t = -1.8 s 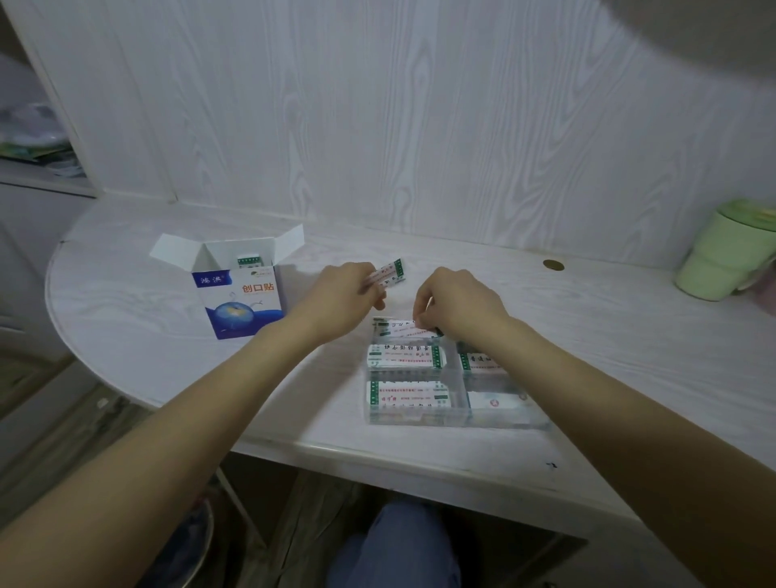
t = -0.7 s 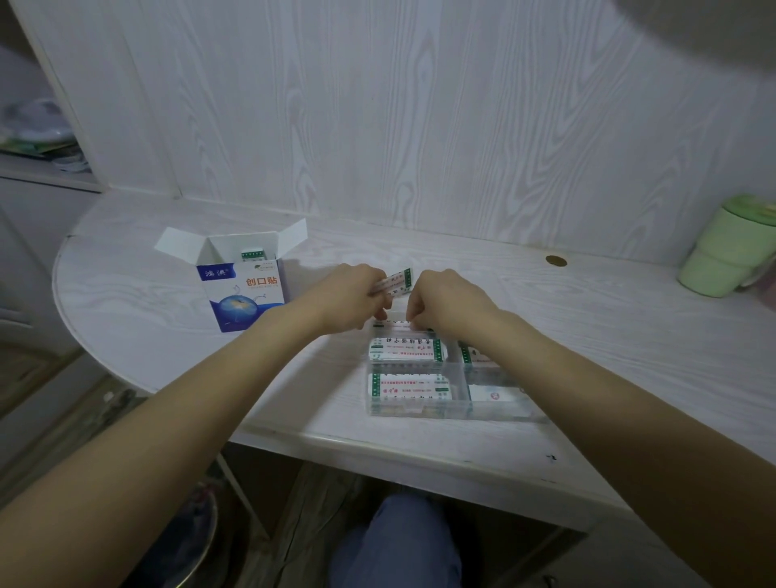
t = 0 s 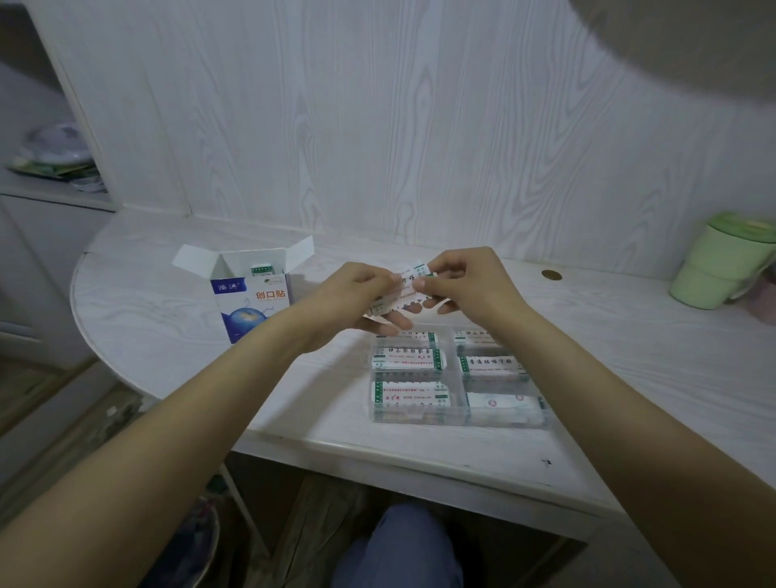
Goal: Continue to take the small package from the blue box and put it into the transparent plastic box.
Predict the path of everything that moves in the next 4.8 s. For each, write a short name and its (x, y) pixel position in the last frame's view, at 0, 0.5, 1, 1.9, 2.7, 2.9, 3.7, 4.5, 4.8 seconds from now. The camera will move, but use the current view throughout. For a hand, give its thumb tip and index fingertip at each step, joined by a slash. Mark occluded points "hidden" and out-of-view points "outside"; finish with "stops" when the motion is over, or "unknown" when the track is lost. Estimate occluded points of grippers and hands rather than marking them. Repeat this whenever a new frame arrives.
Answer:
blue and white cardboard box: (252, 298) (252, 298) (252, 298) (252, 298) (252, 298) (252, 298) (257, 300) (293, 287) (305, 288)
small bunch of green-edged bandage packets: (403, 290) (386, 272) (374, 288) (406, 303) (407, 336) (407, 335) hidden hidden hidden
green-edged bandage packet: hidden (406, 296) (405, 333) (406, 337) hidden hidden hidden hidden hidden
thick stack of bandage packets: hidden hidden hidden hidden hidden hidden (260, 271) (304, 299) (316, 294)
left hand: (405, 279)/(417, 293) (387, 275)/(393, 287) (373, 290)/(378, 305) (397, 295)/(408, 290) (393, 328)/(390, 325) (393, 330)/(386, 323) (240, 303)/(233, 243) (272, 328)/(262, 261) (284, 337)/(277, 273)
right hand: (414, 285)/(419, 281) (420, 289)/(419, 276) (420, 323)/(421, 321) (422, 299)/(422, 292) (433, 329)/(431, 326) (430, 332)/(430, 328) (291, 264)/(286, 256) (313, 278)/(327, 282) (294, 293)/(327, 290)

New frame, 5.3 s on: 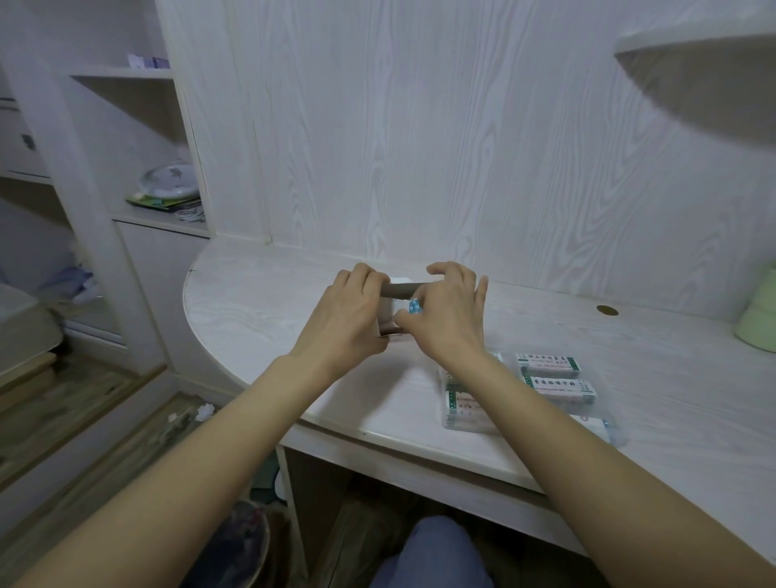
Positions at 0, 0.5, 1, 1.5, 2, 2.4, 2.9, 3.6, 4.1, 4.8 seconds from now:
blue and white cardboard box: (395, 309) (395, 333) stops
thick stack of bandage packets: (406, 308) (400, 296) (426, 286) (479, 322) (547, 353) (520, 334) (535, 341) (543, 344) (548, 353) (532, 350)
blue-edged bandage packet: hidden hidden hidden hidden hidden (595, 401) (579, 427) (588, 435) stops
left hand: (388, 326)/(384, 277) (380, 330)/(377, 289) (393, 268)/(388, 219) (510, 291)/(509, 332) (573, 349)/(573, 370) (541, 334)/(543, 351) (559, 339)/(559, 356) (570, 354)/(566, 360) (571, 362)/(575, 364) (555, 357)/(563, 359)
right hand: (402, 308)/(411, 310) (425, 293)/(432, 303) (449, 290)/(453, 303) (506, 313)/(502, 317) (579, 360)/(582, 342) (613, 383)/(600, 378) (583, 400)/(580, 402) (587, 338)/(578, 355) (579, 335)/(574, 345) (579, 346)/(578, 342)

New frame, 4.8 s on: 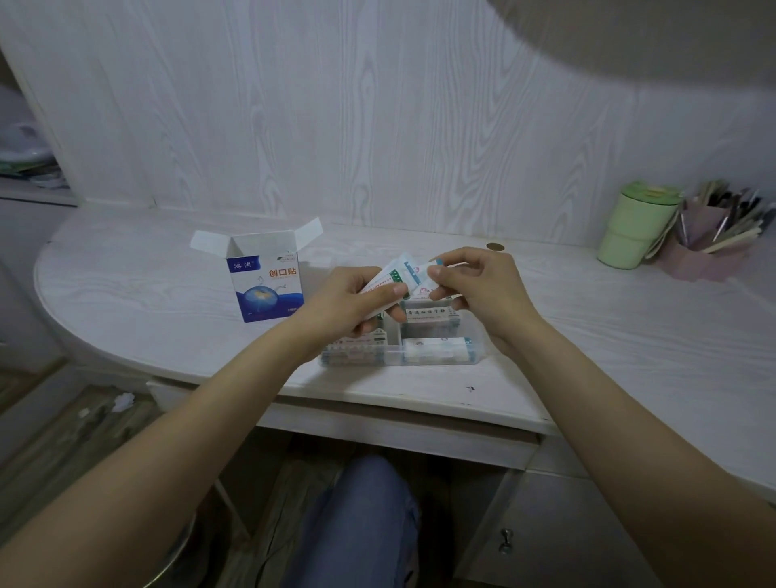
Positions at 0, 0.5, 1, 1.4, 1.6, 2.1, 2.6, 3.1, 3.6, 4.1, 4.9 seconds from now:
thick stack of bandage packets: (390, 280) (370, 270) (391, 277) (391, 278) (392, 277) (409, 294) (405, 295) (398, 284) (395, 284) (385, 274) (412, 289)
blue-edged bandage packet: (423, 281) (438, 316) (436, 347) (432, 350) (438, 351) (438, 351) (438, 351) (438, 351) (438, 351) (438, 351) hidden
blue-edged bandage packet: hidden hidden hidden hidden hidden hidden hidden (429, 279) (431, 278) (473, 282) (431, 348)
left hand: (404, 282)/(413, 284) (379, 270)/(383, 281) (402, 280)/(405, 290) (402, 280)/(406, 287) (403, 279)/(408, 287) (423, 300)/(427, 306) (413, 295)/(421, 304) (403, 289)/(413, 289) (401, 286)/(412, 287) (387, 274)/(397, 280) (418, 291)/(417, 302)
right hand: (430, 270)/(429, 268) (468, 306)/(465, 304) (459, 327)/(455, 327) (441, 335)/(448, 330) (444, 325)/(449, 329) (427, 277)/(424, 278) (431, 280)/(429, 278) (439, 263)/(440, 274) (440, 267)/(442, 273) (468, 274)/(465, 278) (441, 331)/(439, 332)

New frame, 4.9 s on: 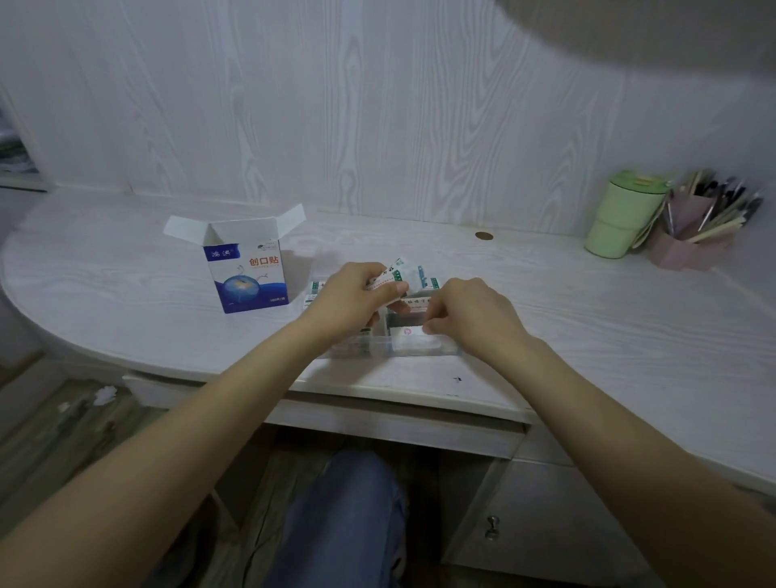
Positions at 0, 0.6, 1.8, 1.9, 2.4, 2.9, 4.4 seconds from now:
thick stack of bandage packets: (398, 278) (393, 274) (382, 277) (381, 278) (366, 280) (364, 267) (370, 267)
blue-edged bandage packet: hidden hidden hidden hidden (404, 271) (424, 283) (421, 339)
left hand: (404, 280)/(404, 291) (390, 276)/(398, 280) (385, 278)/(400, 279) (387, 279)/(399, 280) (378, 279)/(390, 281) (363, 268)/(369, 276) (381, 283)/(381, 275)
right hand: (428, 321)/(426, 322) (422, 269)/(417, 265) (409, 262)/(406, 267) (411, 263)/(409, 269) (421, 260)/(421, 254) (452, 281)/(446, 277) (404, 250)/(408, 261)

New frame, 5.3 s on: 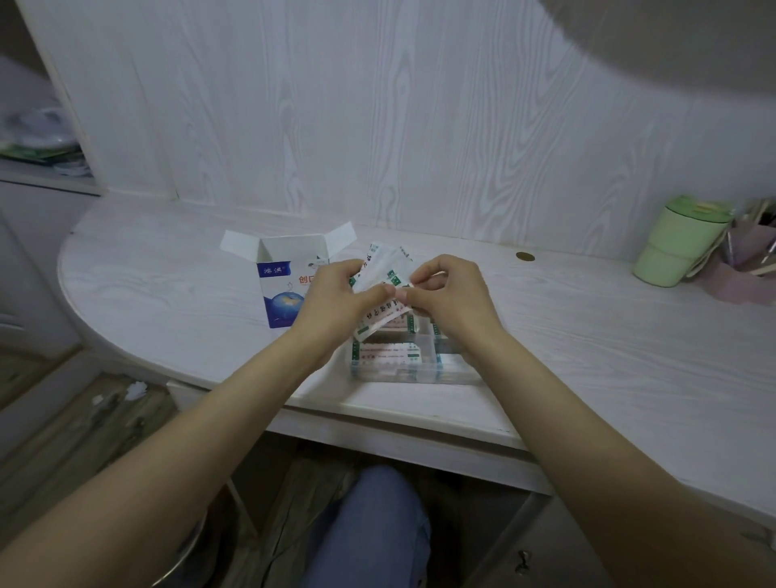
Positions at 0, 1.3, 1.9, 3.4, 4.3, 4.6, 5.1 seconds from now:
thick stack of bandage packets: (382, 284) (387, 266) (399, 269) (399, 259) (421, 270) stops
green-edged bandage packet: (383, 318) (449, 296) (460, 328) hidden hidden hidden hidden
left hand: (396, 286)/(392, 283) (404, 278)/(394, 258) (414, 280)/(401, 259) (424, 276)/(410, 254) (422, 262)/(423, 253) stops
right hand: (394, 290)/(410, 281) (467, 288)/(471, 280) (479, 316)/(476, 314) (478, 316)/(466, 307) (441, 275)/(446, 273) (443, 272)/(447, 274) (443, 279)/(451, 276)

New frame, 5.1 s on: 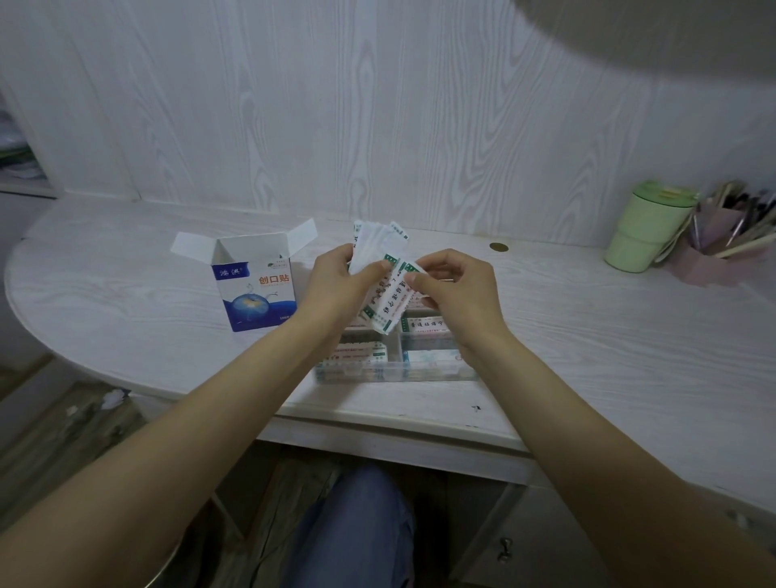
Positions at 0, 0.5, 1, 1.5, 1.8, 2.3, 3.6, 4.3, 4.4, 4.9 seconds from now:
thick stack of bandage packets: (382, 265) (375, 242) (383, 248) (403, 264) (405, 269) (406, 273) (365, 261) (373, 241) (381, 240) (380, 234)
few green-edged bandage packets: (393, 299) (399, 294) (438, 302) (433, 316) (430, 317) stops
green-edged bandage packet: hidden hidden hidden hidden hidden hidden (378, 287) (407, 273) (409, 282) (426, 270)
left hand: (388, 261)/(384, 248) (400, 259)/(388, 250) (385, 263)/(385, 250) (400, 280)/(405, 272) (404, 285)/(405, 278) (408, 290)/(408, 283) (372, 259)/(374, 251) (376, 258)/(384, 258) (383, 256)/(388, 252) (384, 249)/(384, 246)
right hand: (406, 275)/(413, 272) (420, 278)/(431, 277) (462, 296)/(455, 284) (451, 309)/(451, 301) (446, 315)/(457, 314) (438, 316)/(449, 321) (389, 275)/(392, 265) (422, 250)/(420, 267) (412, 278)/(422, 273) (437, 271)/(436, 263)

